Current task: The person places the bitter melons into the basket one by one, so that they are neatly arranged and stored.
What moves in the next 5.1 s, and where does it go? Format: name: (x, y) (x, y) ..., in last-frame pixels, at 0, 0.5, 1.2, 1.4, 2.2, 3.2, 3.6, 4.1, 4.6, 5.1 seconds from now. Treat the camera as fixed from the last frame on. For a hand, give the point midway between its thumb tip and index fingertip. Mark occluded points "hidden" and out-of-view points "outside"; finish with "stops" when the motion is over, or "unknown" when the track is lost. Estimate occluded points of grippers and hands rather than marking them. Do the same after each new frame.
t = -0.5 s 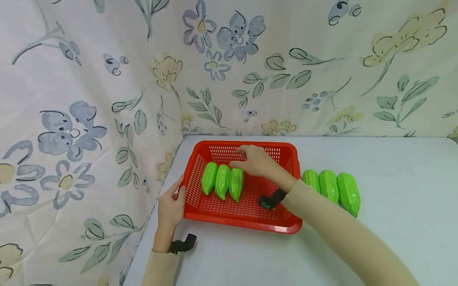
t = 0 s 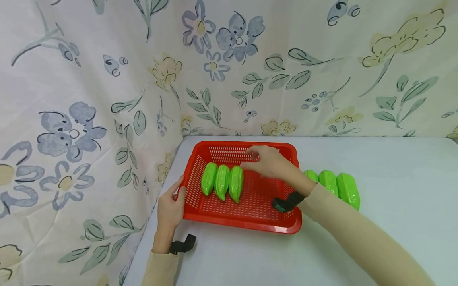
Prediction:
green bitter melon: (348, 191) (348, 191) (348, 191) (348, 191) (348, 191) (347, 194) (347, 195) (347, 195) (354, 181) (355, 172)
right hand: (243, 161) (262, 161) (310, 155) (329, 156) (352, 169) (346, 179) (346, 179) (346, 179) (355, 163) (357, 153)

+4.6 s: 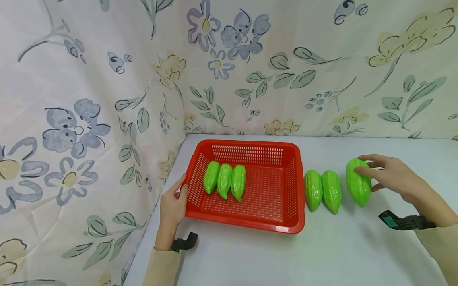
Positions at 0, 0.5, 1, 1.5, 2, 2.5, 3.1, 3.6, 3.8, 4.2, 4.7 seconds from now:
green bitter melon: (359, 182) (360, 173) (323, 161) (286, 163) (265, 163) (254, 170) (253, 179) (251, 185) stops
right hand: (360, 164) (361, 154) (322, 143) (283, 146) (263, 147) (252, 154) (252, 166) (251, 169) (251, 169) (252, 164) (253, 155)

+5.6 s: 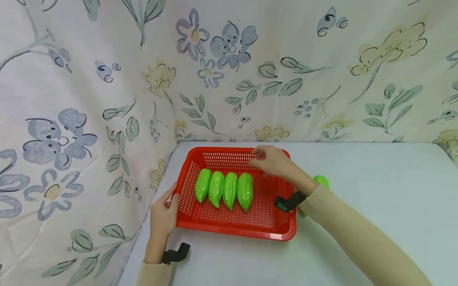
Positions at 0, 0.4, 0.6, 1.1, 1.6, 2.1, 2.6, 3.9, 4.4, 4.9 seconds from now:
green bitter melon: (322, 182) (322, 182) (322, 182) (322, 182) (322, 182) (322, 182) (317, 198) (327, 187) (337, 178) (310, 179)
right hand: (250, 159) (255, 159) (262, 158) (301, 160) (335, 160) (324, 177) (317, 182) (327, 170) (339, 161) (309, 161)

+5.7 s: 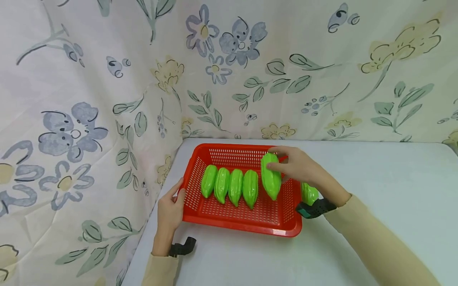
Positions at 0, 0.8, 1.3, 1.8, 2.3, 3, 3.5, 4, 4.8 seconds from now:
green bitter melon: (270, 176) (265, 188) stops
right hand: (267, 160) (259, 175) (259, 179) (258, 175) (258, 166) (260, 163) (278, 157) (310, 152) (306, 172)

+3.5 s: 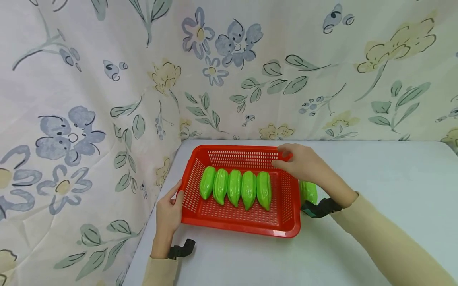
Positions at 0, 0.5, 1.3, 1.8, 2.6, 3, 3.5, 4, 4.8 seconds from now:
green bitter melon: (308, 192) (308, 192) (308, 192) (308, 194) (310, 190) (315, 178) (314, 171) (286, 171) (272, 178)
right hand: (275, 158) (307, 152) (304, 173) (303, 178) (304, 175) (310, 161) (307, 154) (277, 155) (265, 163)

